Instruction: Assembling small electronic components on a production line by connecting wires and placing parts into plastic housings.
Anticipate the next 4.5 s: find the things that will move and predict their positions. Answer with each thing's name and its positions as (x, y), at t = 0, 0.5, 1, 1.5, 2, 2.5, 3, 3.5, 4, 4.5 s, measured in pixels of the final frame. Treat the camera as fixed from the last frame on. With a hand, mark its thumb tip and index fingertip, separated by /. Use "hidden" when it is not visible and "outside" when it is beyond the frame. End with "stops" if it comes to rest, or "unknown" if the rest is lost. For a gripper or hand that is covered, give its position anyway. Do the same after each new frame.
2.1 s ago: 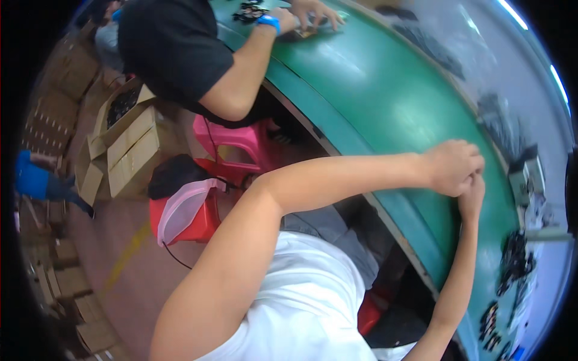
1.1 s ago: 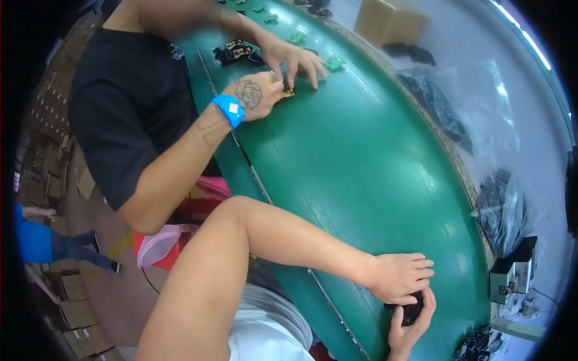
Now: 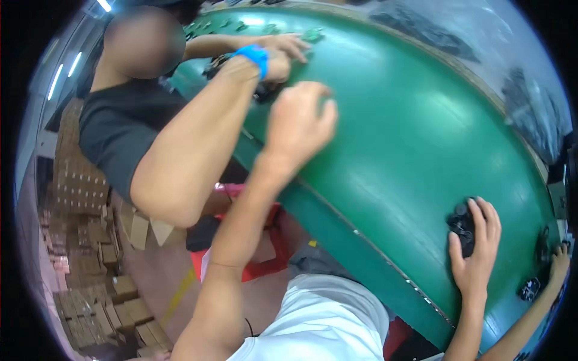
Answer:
pile of black scroll wheels: (463, 227) (468, 220) (472, 231) (477, 230) (467, 223) (451, 211) (430, 196) (418, 185) (422, 187) (427, 188)
left hand: (337, 111)/(333, 99) (456, 204)/(468, 190) (430, 163)/(429, 147) (319, 68)/(306, 74) (409, 139)/(404, 133) (423, 215)/(441, 205) (415, 191)/(427, 184) (413, 181)/(419, 172) stops
right hand: (458, 238)/(473, 204) (458, 231)/(480, 201) (464, 247)/(487, 209) (471, 244)/(490, 209) (458, 233)/(478, 203) (440, 220)/(464, 190) (422, 204)/(436, 188) (416, 196)/(433, 186) (417, 199)/(436, 187) (420, 198)/(438, 190)

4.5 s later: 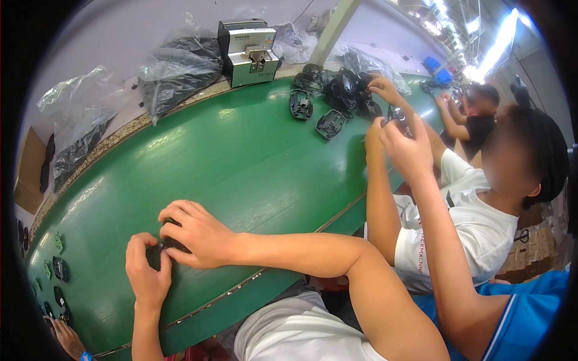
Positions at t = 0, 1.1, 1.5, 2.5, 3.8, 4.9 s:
pile of black scroll wheels: (167, 244) (173, 242) (174, 240) (176, 238) stops
left hand: (160, 253)/(152, 245) (165, 252)/(157, 243) (167, 253)/(159, 244) (170, 254)/(165, 248) (174, 257)/(171, 247) (175, 257)/(172, 247)
right hand: (172, 254)/(169, 236) (176, 249)/(172, 236) (179, 246)/(173, 233) (181, 245)/(174, 233) (185, 242)/(178, 229) (183, 241)/(180, 233)

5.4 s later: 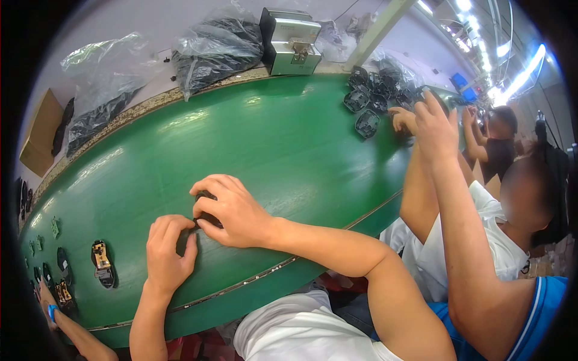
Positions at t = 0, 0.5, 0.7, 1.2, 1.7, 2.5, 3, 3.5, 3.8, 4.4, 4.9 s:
pile of black scroll wheels: (202, 219) (202, 220) (202, 219) (204, 218) (216, 213) (222, 214) stops
black mouse base with yellow circuit board: (103, 264) (103, 264) (103, 264) (103, 264) (103, 264) (100, 302) (159, 281) (172, 274) (183, 264) (191, 255) (193, 256)
black scroll wheel: hidden hidden hidden hidden hidden (247, 147) (257, 145) (220, 191) (200, 220) (210, 215) (217, 212)
left hand: (190, 238)/(189, 228) (189, 238)/(188, 229) (190, 237)/(189, 228) (185, 236)/(184, 228) (189, 234)/(187, 224) (113, 265)/(102, 258) (191, 247)/(173, 241) (182, 239)/(173, 224) (195, 234)/(189, 225) stops
right hand: (203, 222)/(203, 214) (203, 222)/(205, 214) (204, 221)/(206, 213) (199, 221)/(202, 214) (207, 209)/(212, 204) (249, 137)/(253, 143) (265, 149)/(253, 133) (210, 222)/(194, 208) (207, 226)/(195, 213) (218, 218)/(202, 201) (222, 217)/(201, 195)

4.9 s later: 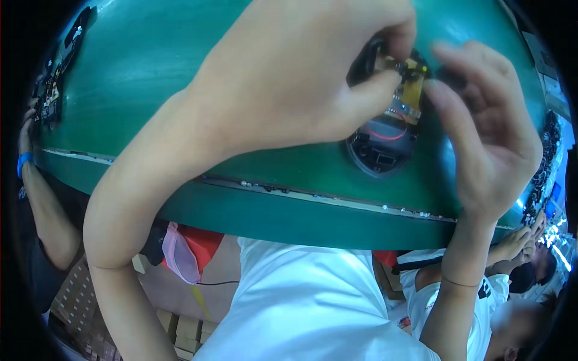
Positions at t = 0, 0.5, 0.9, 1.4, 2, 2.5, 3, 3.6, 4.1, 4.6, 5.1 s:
pile of black scroll wheels: (456, 90) (456, 90) (456, 90) (456, 90) (456, 90) (456, 90) (372, 119) (350, 150) (350, 104) (378, 101) (368, 114)
black mouse base with yellow circuit board: (388, 110) (398, 129) (394, 128) (409, 127) (409, 123) (392, 46) (468, 25) (522, 152) stops
black scroll wheel: (445, 79) (426, 75) (408, 78) (398, 80) (403, 85) (352, 13) hidden hidden hidden hidden hidden
left hand: (389, 73)/(402, 47) (397, 82)/(408, 61) (391, 73)/(403, 53) (372, 83)/(390, 62) (375, 90)/(389, 70) (328, 12)/outside outside (495, 84)/(494, 64) (223, 99)/(224, 74) (171, 54)/(159, 34) (153, 87)/(139, 65)
right hand: (436, 89)/(451, 37) (432, 93)/(436, 56) (420, 94)/(420, 67) (418, 98)/(426, 82) (409, 107)/(421, 77) (445, 121)/(500, 70) (340, 122)/(345, 88) (304, 164)/(308, 79) (310, 144)/(313, 125) (353, 69)/outside (345, 128)/(313, 48)

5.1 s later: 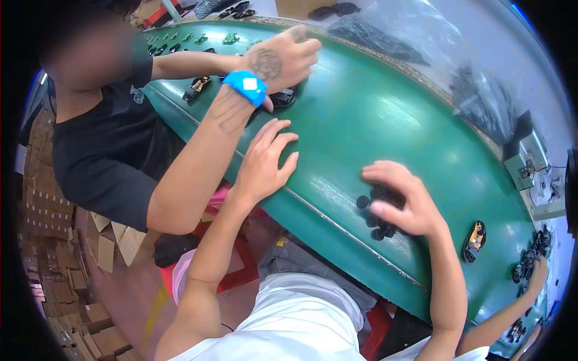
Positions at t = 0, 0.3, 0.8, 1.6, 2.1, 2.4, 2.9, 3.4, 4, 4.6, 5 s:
pile of black scroll wheels: (382, 209) (377, 217) (398, 211) (423, 230) stops
black mouse base with yellow circuit board: (250, 103) (250, 103) (278, 128) (369, 196) (381, 204) (383, 205) (383, 205) (388, 213) (388, 215) (392, 214) (397, 213)
black scroll wheel: hidden hidden hidden (404, 188) (406, 193) (410, 195) (439, 185) (403, 197) stops
left hand: (293, 155)/(294, 138) (265, 146)/(262, 128) (306, 171)/(301, 148) (362, 185)/(370, 171) (388, 187)/(396, 180) (395, 191)/(403, 184) (392, 183)/(400, 175) (389, 196)/(395, 188) (386, 197)/(395, 189) (383, 196)/(391, 187) (389, 197)/(397, 188)
right hand: (371, 211)/(370, 176) (357, 232)/(361, 193) (384, 220)/(387, 205) (409, 203)/(413, 194) (404, 203)/(412, 187) (405, 204)/(417, 183) (434, 195)/(441, 171) (402, 204)/(410, 194) (406, 209)/(410, 198) (403, 209)/(409, 196) (427, 203)/(431, 186)

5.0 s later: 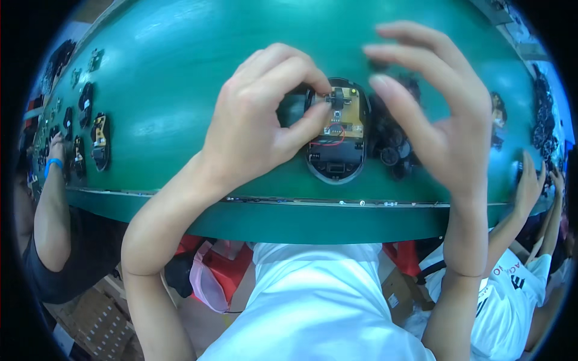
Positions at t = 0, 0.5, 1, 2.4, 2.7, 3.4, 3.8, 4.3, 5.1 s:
black mouse base with yellow circuit board: (336, 130) (285, 64) (474, 124) (486, 139) stops
black mouse base with yellow circuit board: (100, 142) (100, 142) (100, 142) (269, 94) (312, 130) (320, 155) (320, 160) (348, 152) (349, 156)
black scroll wheel: hidden hidden hidden (363, 116) (365, 111) (363, 106) (354, 112) (348, 120) (353, 122)
left hand: (315, 105)/(318, 87) (246, 44)/(238, 25) (245, 68)/(242, 42) (284, 121)/(276, 88) (288, 95)/(291, 74) (321, 121)/(318, 107) (331, 121)/(329, 101) (327, 124)/(326, 110) (331, 126)/(331, 112)
right hand: (381, 88)/(373, 57) (297, 92)/(270, 25) (459, 164)/(472, 78) (383, 130)/(369, 101) (373, 126)/(363, 106) (372, 126)/(358, 89) (372, 122)/(356, 96) (361, 126)/(357, 110) (366, 127)/(363, 115)

